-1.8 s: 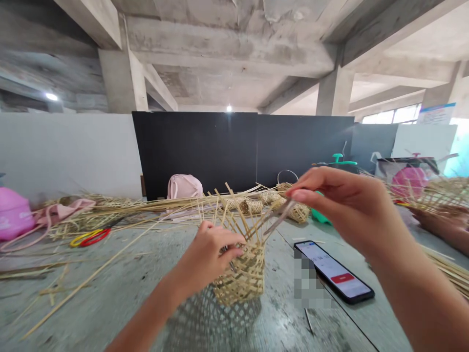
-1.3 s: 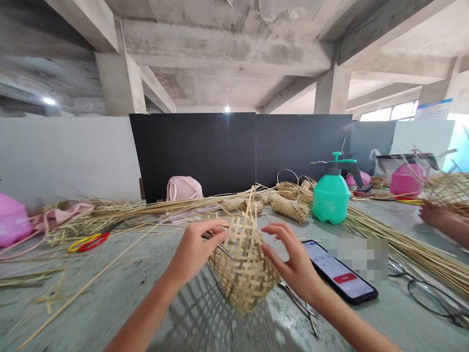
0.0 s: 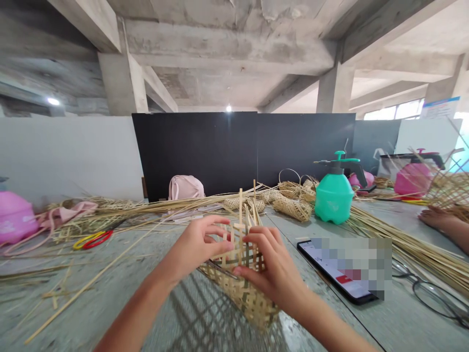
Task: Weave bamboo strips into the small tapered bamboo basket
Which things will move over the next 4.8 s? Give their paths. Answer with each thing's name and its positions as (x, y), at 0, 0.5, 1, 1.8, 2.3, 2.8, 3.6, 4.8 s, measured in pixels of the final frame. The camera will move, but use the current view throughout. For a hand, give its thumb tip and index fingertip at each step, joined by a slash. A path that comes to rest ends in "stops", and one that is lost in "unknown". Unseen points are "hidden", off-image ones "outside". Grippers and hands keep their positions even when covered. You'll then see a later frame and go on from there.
small woven bamboo basket: (243, 276) (249, 283) (252, 285) (252, 285) (253, 283) (251, 282) (248, 272) (254, 263)
left hand: (235, 246)/(234, 230) (244, 249)/(242, 247) (245, 252)/(246, 251) (246, 258)/(246, 257) (245, 250)/(248, 230) (244, 244)/(244, 242) (235, 237)/(237, 241) (235, 243)/(230, 250)
right hand: (236, 271)/(241, 245) (247, 255)/(250, 236) (254, 238)/(256, 246) (254, 245)/(256, 253) (254, 240)/(259, 254) (248, 251)/(251, 248) (246, 263)/(252, 235) (263, 243)/(265, 221)

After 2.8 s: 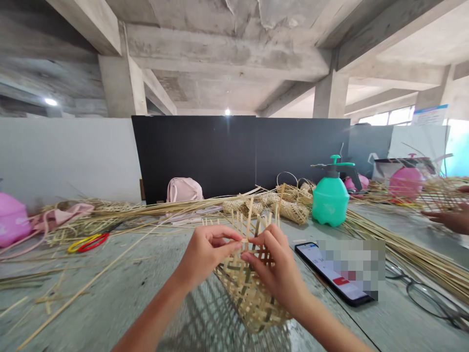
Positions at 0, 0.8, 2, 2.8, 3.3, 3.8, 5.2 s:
small woven bamboo basket: (251, 284) (248, 273) (254, 265) (242, 268) (241, 266) (243, 271) (249, 281)
left hand: (243, 246)/(243, 243) (235, 239)/(236, 242) (235, 244)/(229, 251) (212, 310)/(215, 318) (205, 296)/(208, 303) (198, 300)/(204, 301) (195, 289)/(199, 291)
right hand: (247, 253)/(250, 250) (245, 264)/(252, 236) (263, 245)/(264, 223) (260, 273)/(258, 239) (266, 257)/(264, 232) (263, 251)/(259, 233) (267, 247)/(264, 253)

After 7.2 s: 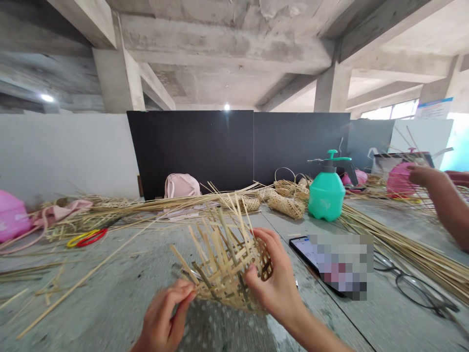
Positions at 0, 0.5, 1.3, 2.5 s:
small woven bamboo basket: (232, 274) (233, 272) (230, 281) (233, 293)
left hand: (189, 295)/(192, 297) (195, 278)/(196, 288) (188, 273)/(187, 288) (199, 279)/(199, 295)
right hand: (254, 269)/(248, 235) (246, 257)/(245, 239) (244, 243)/(251, 248) (218, 282)/(220, 274)

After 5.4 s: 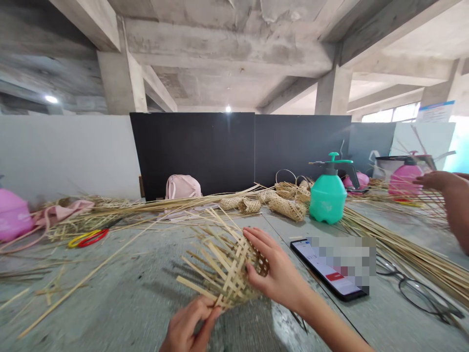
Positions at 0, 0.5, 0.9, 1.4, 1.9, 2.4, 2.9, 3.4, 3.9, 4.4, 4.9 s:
small woven bamboo basket: (234, 272) (235, 275) (234, 276) (233, 272) (233, 273) (230, 273) (229, 275) (230, 274) (228, 286) (235, 299) (234, 300)
right hand: (251, 266)/(241, 233) (251, 264)/(242, 236) (251, 259)/(240, 235) (257, 274)/(240, 233) (260, 272)/(239, 234) (249, 274)/(231, 247) (251, 265)/(238, 251) (253, 263)/(238, 253) (243, 271)/(229, 268) (244, 264)/(236, 274) (238, 280)/(234, 274)

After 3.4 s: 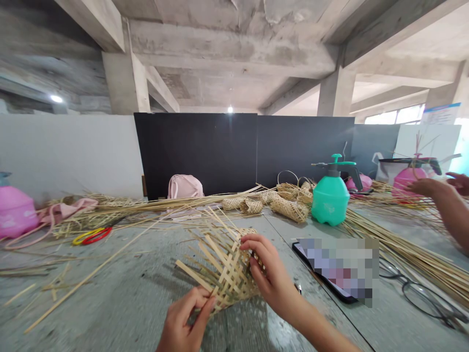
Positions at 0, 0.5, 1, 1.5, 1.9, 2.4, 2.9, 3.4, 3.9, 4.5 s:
small woven bamboo basket: (233, 274) (231, 285) (239, 297) (238, 299) (235, 291) (192, 281) (200, 284) stops
long metal clip: (300, 290) (300, 290) (300, 290) (300, 290) (300, 290) (295, 302) (267, 268) (246, 224) (230, 234) (227, 241)
left hand: (212, 300)/(208, 323) (212, 292)/(201, 314) (223, 301)/(206, 325) (224, 301)/(205, 325) (216, 289)/(206, 310) (209, 254)/(199, 265) (225, 254)/(210, 261) (226, 250)/(213, 256) (226, 258)/(212, 261) (228, 261)/(212, 262)
right hand: (256, 263)/(241, 253) (246, 271)/(232, 267) (248, 264)/(239, 273) (241, 279)/(238, 273) (236, 278)/(236, 268) (285, 290)/(281, 278) (277, 275)/(274, 276) (252, 213)/(248, 214) (231, 216)/(242, 228) (226, 220)/(240, 233)

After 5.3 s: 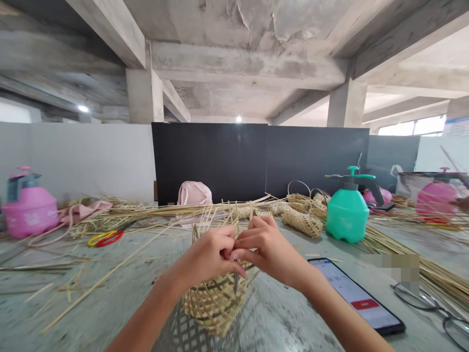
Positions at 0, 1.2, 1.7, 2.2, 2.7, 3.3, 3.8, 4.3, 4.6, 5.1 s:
small woven bamboo basket: (217, 297) (216, 295) (221, 288) (221, 285) (220, 285) (230, 261) (232, 282) (250, 289) stops
long metal clip: (237, 275) (236, 269) (247, 269) (242, 267) (234, 268) (216, 238) (213, 234) (217, 241) (221, 246) (221, 246)
left hand: (247, 273)/(221, 262) (225, 256)/(224, 269) (235, 262)/(236, 281) (234, 254)/(228, 271) (230, 254)/(226, 268) (220, 237)/(216, 230) (216, 230)/(216, 228) (229, 242)/(228, 232) (251, 287)/(255, 270) (258, 301)/(246, 265)
right hand: (232, 255)/(234, 261) (235, 252)/(234, 254) (247, 252)/(245, 257) (240, 248)/(240, 253) (236, 252)/(234, 254) (262, 216)/(260, 220) (265, 260)/(264, 252) (256, 297)/(258, 257) (262, 288)/(259, 269) (256, 270)/(261, 271)

